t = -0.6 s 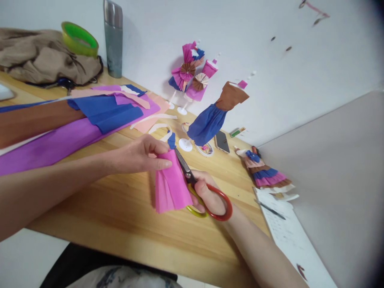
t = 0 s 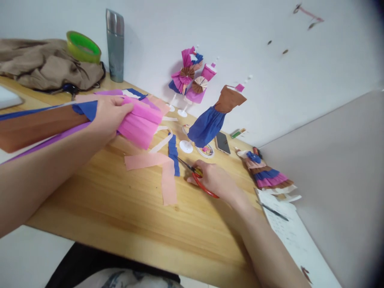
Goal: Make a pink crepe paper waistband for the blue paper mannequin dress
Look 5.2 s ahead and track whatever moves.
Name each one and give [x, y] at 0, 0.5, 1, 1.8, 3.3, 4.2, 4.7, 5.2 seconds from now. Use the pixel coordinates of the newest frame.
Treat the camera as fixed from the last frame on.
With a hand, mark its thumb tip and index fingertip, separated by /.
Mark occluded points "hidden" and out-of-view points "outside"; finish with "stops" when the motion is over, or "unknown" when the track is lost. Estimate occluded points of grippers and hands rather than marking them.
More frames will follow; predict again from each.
scissors with red and yellow handles: [197, 175] [202, 178] [195, 191] stops
pleated pink crepe paper sheet: [139, 124] [137, 122] [136, 108] stops
narrow pink crepe paper strip: hidden hidden [180, 115] [199, 122] [201, 127] [201, 134] [183, 149] [183, 156]
left hand: [136, 108]/[134, 111] [137, 107]/[133, 111] [184, 115]/[181, 121] [191, 117]/[191, 119] [190, 125]/[195, 116] [189, 137]/[183, 137] [191, 144]/[188, 151] [191, 157]/[183, 158]
right hand: [189, 178]/[193, 170] [196, 185]/[199, 176] [199, 182]/[196, 174] [212, 127]/[218, 129] [216, 133]/[219, 129] [213, 136]/[216, 134] [199, 148]/[202, 145] [198, 148]/[202, 146]

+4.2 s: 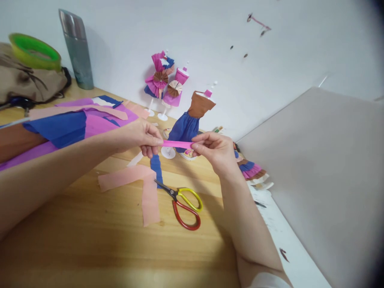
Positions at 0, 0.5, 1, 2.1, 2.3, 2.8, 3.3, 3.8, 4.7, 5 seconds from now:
narrow pink crepe paper strip: [177, 144] [160, 163] [160, 169] [166, 169] [171, 167] [184, 150] [189, 133] [180, 141] [165, 168] [169, 155]
left hand: [166, 149]/[159, 149] [168, 156]/[166, 163] [169, 169]/[162, 171] [172, 173]/[166, 172] [174, 172]/[166, 173] [168, 160]/[165, 160] [173, 135]/[171, 138] [163, 142]/[163, 143] [182, 164]/[173, 168] [171, 145]/[162, 153]
right hand: [189, 145]/[192, 142] [174, 161]/[179, 156] [174, 161]/[179, 157] [177, 153]/[185, 161] [184, 151]/[190, 160] [202, 143]/[203, 149] [206, 133]/[206, 140] [196, 140]/[198, 150] [181, 155]/[186, 161] [183, 151]/[187, 160]

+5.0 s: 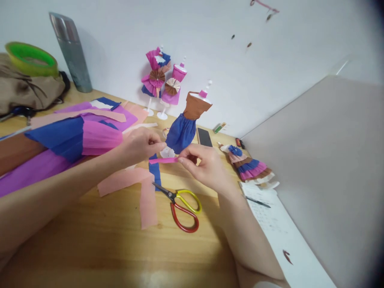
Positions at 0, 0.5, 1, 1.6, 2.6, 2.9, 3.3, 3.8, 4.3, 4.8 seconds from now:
scissors with red and yellow handles: [178, 203] [178, 203] [178, 203] [178, 203] [178, 203] [178, 203] [193, 200] [181, 205] [174, 205] [172, 205]
narrow pink crepe paper strip: [164, 160] [163, 152] [163, 144] [165, 140] [156, 135] [146, 151] [138, 167] stops
left hand: [166, 150]/[157, 158] [179, 148]/[173, 161] [174, 149]/[169, 154] [175, 153]/[170, 158] [174, 143]/[168, 149] [162, 158]/[156, 163] [150, 173]/[148, 180] stops
right hand: [178, 156]/[183, 165] [178, 154]/[173, 157] [179, 156]/[171, 155] [174, 153]/[178, 157] [178, 166]/[181, 170] [190, 211]/[171, 189] [190, 217]/[181, 190] [167, 219]/[162, 198] [166, 213]/[156, 200] [162, 216]/[156, 203]

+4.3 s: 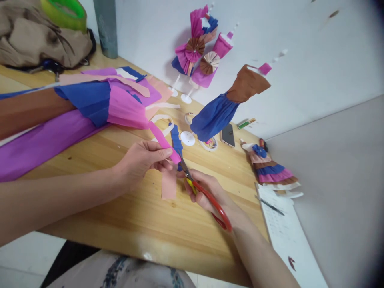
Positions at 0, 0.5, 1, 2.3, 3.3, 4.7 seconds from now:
scissors with red and yellow handles: [197, 187] [194, 187] [192, 187] [193, 186] [207, 173] [201, 175]
narrow pink crepe paper strip: [164, 142] [164, 146] [163, 146] [161, 140] [171, 158] [170, 159]
left hand: [176, 152]/[174, 158] [176, 154]/[174, 161] [175, 155]/[172, 160] [174, 153]/[171, 153] [182, 171]/[177, 174] [177, 165]/[178, 170]
right hand: [191, 194]/[174, 179] [187, 195]/[174, 183] [183, 196]/[174, 182] [186, 194]/[176, 183] [183, 178]/[190, 166] [178, 180]/[184, 167]

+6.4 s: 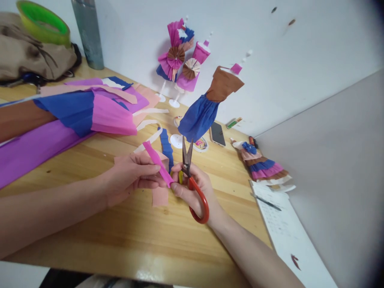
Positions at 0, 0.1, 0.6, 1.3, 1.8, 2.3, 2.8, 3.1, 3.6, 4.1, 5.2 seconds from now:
scissors with red and yellow handles: [190, 180] [190, 179] [190, 178] [195, 182] [188, 185] [185, 188] [187, 185] [186, 185] [193, 185] [191, 188] [186, 190]
narrow pink crepe paper strip: [158, 164] [159, 163] [158, 160] [151, 147] [150, 146] [150, 144] [149, 140] [148, 144] [150, 144] [152, 147] [153, 149]
left hand: [167, 168]/[166, 173] [167, 168]/[166, 172] [166, 165]/[166, 165] [159, 151]/[157, 154] [157, 149]/[152, 153] [154, 149]/[154, 152] [150, 146]/[150, 147] [152, 148]/[151, 150] [153, 147]/[153, 151] [159, 151]/[157, 158] [160, 154]/[157, 162]
right hand: [165, 186]/[172, 172] [165, 187]/[172, 172] [166, 186]/[173, 172] [178, 184]/[178, 174] [171, 188]/[173, 175] [169, 191]/[170, 178] [173, 188]/[173, 176] [172, 187]/[172, 175] [177, 188]/[175, 174] [179, 200]/[171, 178] [173, 203]/[167, 184]

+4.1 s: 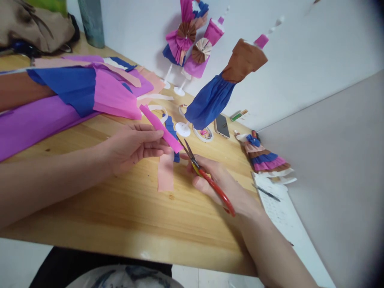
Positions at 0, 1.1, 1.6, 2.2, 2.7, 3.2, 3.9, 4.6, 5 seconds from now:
right hand: [192, 181]/[178, 164] [186, 184]/[173, 169] [188, 184]/[173, 168] [188, 185]/[172, 166] [192, 185]/[173, 168] [198, 180]/[185, 169] [186, 188]/[180, 177] [189, 186]/[182, 177] [189, 186]/[179, 176]

